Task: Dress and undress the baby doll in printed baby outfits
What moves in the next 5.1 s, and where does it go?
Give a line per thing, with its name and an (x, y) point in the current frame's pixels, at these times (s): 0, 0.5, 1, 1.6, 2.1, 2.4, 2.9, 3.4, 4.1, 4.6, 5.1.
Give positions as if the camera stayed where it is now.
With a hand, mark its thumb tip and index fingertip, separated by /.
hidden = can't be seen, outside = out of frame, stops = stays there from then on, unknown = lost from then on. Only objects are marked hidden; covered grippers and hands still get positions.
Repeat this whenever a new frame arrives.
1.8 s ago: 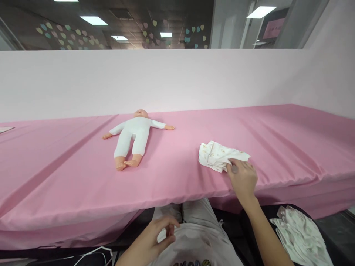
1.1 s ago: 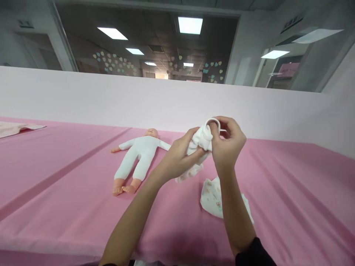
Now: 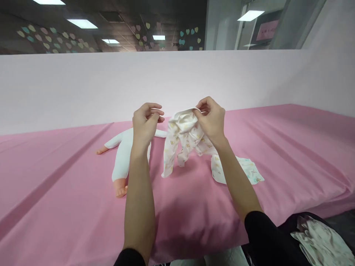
baby doll with white cloth body: (125, 148) (125, 148) (125, 148) (125, 148) (125, 148) (125, 148) (125, 148) (136, 145) (116, 148) (99, 133) (148, 129)
printed long-sleeved baby shirt: (186, 137) (188, 141) (174, 142) (198, 169) (185, 169) (179, 156) (177, 151) (180, 147) (181, 149) (181, 149) (184, 152)
printed baby pants: (239, 171) (239, 171) (239, 171) (239, 171) (239, 171) (239, 171) (239, 171) (236, 173) (260, 172) stops
left hand: (159, 115)/(161, 108) (173, 118)/(179, 115) (131, 120)/(140, 113) (138, 153)/(131, 149) (157, 144)/(160, 143) (155, 137)/(157, 138) (150, 136)/(149, 134) (134, 148)/(123, 151) (113, 140)/(105, 143) (89, 129)/(81, 126) (138, 128)/(131, 125)
right hand: (195, 109)/(194, 108) (197, 113)/(194, 112) (203, 115)/(198, 112) (248, 109)/(250, 111) (202, 137)/(199, 135) (199, 133)/(194, 135) (203, 133)/(200, 133) (236, 162)/(234, 160) (168, 155)/(166, 155) (168, 145)/(166, 145) (172, 125)/(163, 128)

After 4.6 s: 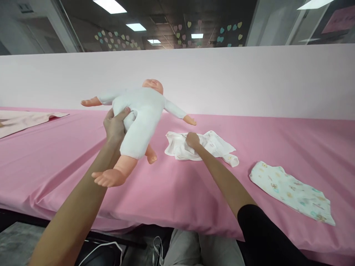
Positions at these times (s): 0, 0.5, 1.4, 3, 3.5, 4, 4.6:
baby doll with white cloth body: (140, 111) (176, 116) (198, 134) (206, 142) (206, 142) (206, 142) (202, 144)
printed long-sleeved baby shirt: (200, 146) (202, 148) (202, 148) (178, 147) stops
left hand: (131, 109)/(126, 105) (168, 114)/(162, 111) (194, 139)/(186, 136) (172, 146)/(168, 143) (172, 146)/(169, 143) (167, 140)/(168, 136) (172, 143)/(174, 143)
right hand: (188, 139)/(186, 139) (196, 119)/(187, 121) (203, 126)/(201, 128) unknown

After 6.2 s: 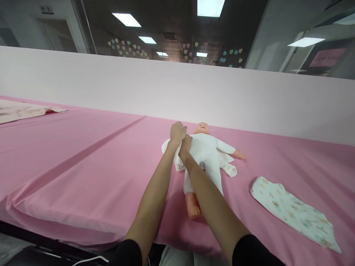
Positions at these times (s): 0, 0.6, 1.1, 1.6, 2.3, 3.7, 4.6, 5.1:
baby doll with white cloth body: (203, 154) (208, 160) (207, 153) (204, 154) (206, 154) (200, 154) stops
printed long-sleeved baby shirt: (177, 155) (183, 152) (182, 152) (172, 150) (175, 134) (171, 147) (169, 154) (182, 151)
left hand: (185, 128)/(185, 131) (189, 129)/(186, 129) (189, 134)/(186, 135) (188, 136)/(186, 137) (195, 128)/(192, 129) (192, 130)/(197, 126) (204, 145)/(203, 138) (199, 141)/(201, 136)
right hand: (179, 140)/(179, 137) (196, 146)/(199, 141) (213, 143)/(212, 149) (208, 144)/(211, 145) (209, 143)/(209, 143) (203, 143)/(205, 143) (203, 146)/(203, 147) (204, 146)/(204, 148)

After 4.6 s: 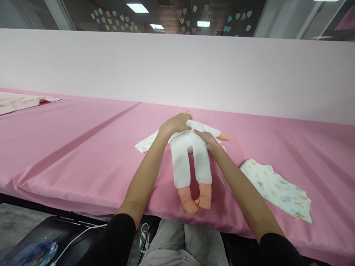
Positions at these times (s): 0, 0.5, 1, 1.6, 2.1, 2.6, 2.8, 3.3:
baby doll with white cloth body: (189, 141) (189, 141) (188, 146) (190, 146) (186, 145) (186, 145) (185, 144) (180, 143)
printed long-sleeved baby shirt: (155, 140) (168, 136) (169, 133) (172, 133) (171, 134) (170, 136) (170, 135) (200, 138)
left hand: (191, 130)/(192, 123) (185, 126)/(189, 120) (200, 128)/(203, 127) (203, 135)/(200, 138) (200, 130)/(197, 135) (201, 129)/(195, 124) (203, 126)/(201, 111) (192, 123)/(198, 118)
right hand: (193, 131)/(195, 132) (194, 131)/(195, 133) (198, 133)/(194, 131) (200, 139)/(198, 141) unknown

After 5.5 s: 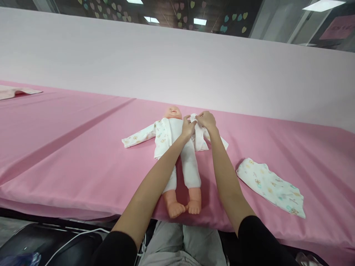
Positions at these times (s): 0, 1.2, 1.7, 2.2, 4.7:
printed long-sleeved baby shirt: (168, 134) (175, 130) (178, 133) (180, 134) (197, 129)
printed baby pants: (271, 187) (271, 187) (271, 187) (271, 187) (233, 166)
left hand: (195, 122)/(192, 116) (180, 117)/(183, 112) (185, 119)/(187, 114) (183, 126)/(172, 123) (195, 239)/(213, 214)

